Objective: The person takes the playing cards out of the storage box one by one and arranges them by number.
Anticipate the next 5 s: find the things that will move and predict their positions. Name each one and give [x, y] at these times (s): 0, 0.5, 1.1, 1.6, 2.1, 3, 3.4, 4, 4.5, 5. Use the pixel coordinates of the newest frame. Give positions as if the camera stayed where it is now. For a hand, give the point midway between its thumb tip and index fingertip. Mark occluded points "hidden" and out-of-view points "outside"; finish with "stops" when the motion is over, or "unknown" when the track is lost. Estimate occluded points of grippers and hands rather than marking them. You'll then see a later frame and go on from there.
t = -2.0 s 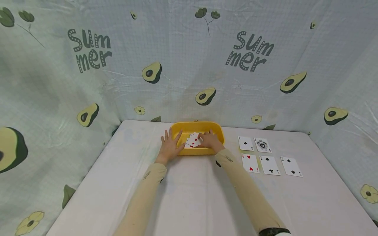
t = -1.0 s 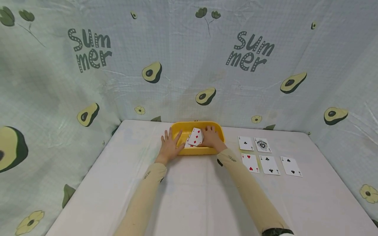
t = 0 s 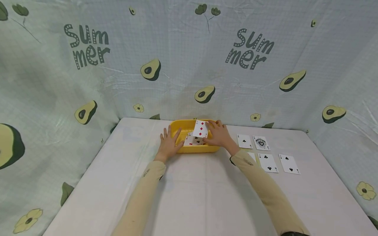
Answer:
three of diamonds playing card: [201, 129] [205, 134] [214, 140] [221, 149] [232, 158] [248, 175] [252, 181] [254, 187] stops
right hand: [202, 131] [206, 135] [215, 142] [223, 150] [233, 159] [250, 177] [254, 182] [255, 188] stops

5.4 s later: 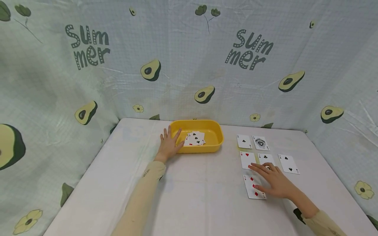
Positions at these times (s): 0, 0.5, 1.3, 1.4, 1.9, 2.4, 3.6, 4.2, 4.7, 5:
right hand: [249, 177] [235, 164] [213, 143] [209, 141] [202, 135] [198, 135] [198, 142] [198, 141] [199, 140] [200, 138]

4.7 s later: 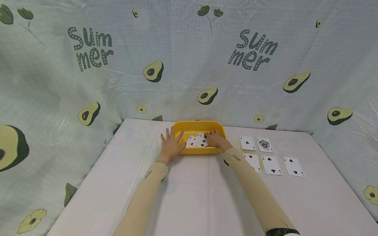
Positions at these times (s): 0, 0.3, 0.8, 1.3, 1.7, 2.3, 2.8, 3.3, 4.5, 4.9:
three of clubs playing card: [201, 140] [202, 138] [202, 135] [202, 132] [203, 132] [208, 134] [219, 141] [236, 149] [261, 174] [269, 180]
right hand: [202, 141] [203, 139] [201, 135] [201, 133] [203, 133] [208, 136] [218, 143] [235, 152] [261, 176] [268, 181]

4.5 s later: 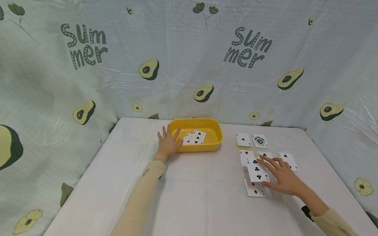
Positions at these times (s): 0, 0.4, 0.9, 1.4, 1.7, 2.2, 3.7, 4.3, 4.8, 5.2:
three of clubs playing card: [257, 170] [264, 175] [273, 181] [275, 185] stops
right hand: [256, 171] [263, 177] [272, 183] [273, 186] [274, 186] [273, 187] [244, 156] [227, 145] [213, 138] [203, 135]

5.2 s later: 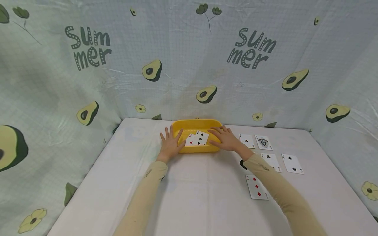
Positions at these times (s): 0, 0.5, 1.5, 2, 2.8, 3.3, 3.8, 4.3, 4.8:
right hand: [206, 136] [202, 136] [199, 141] [200, 141] [200, 140] [199, 142] stops

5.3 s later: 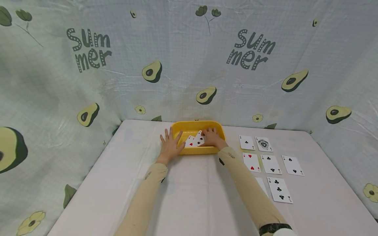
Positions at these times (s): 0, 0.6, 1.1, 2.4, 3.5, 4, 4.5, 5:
three of spades playing card: [200, 138] [201, 136] [201, 131] [226, 140] [278, 168] [295, 181] [305, 189] [304, 190]
right hand: [198, 141] [199, 135] [200, 132] [225, 141] [278, 169] [295, 182] [303, 189] [302, 191]

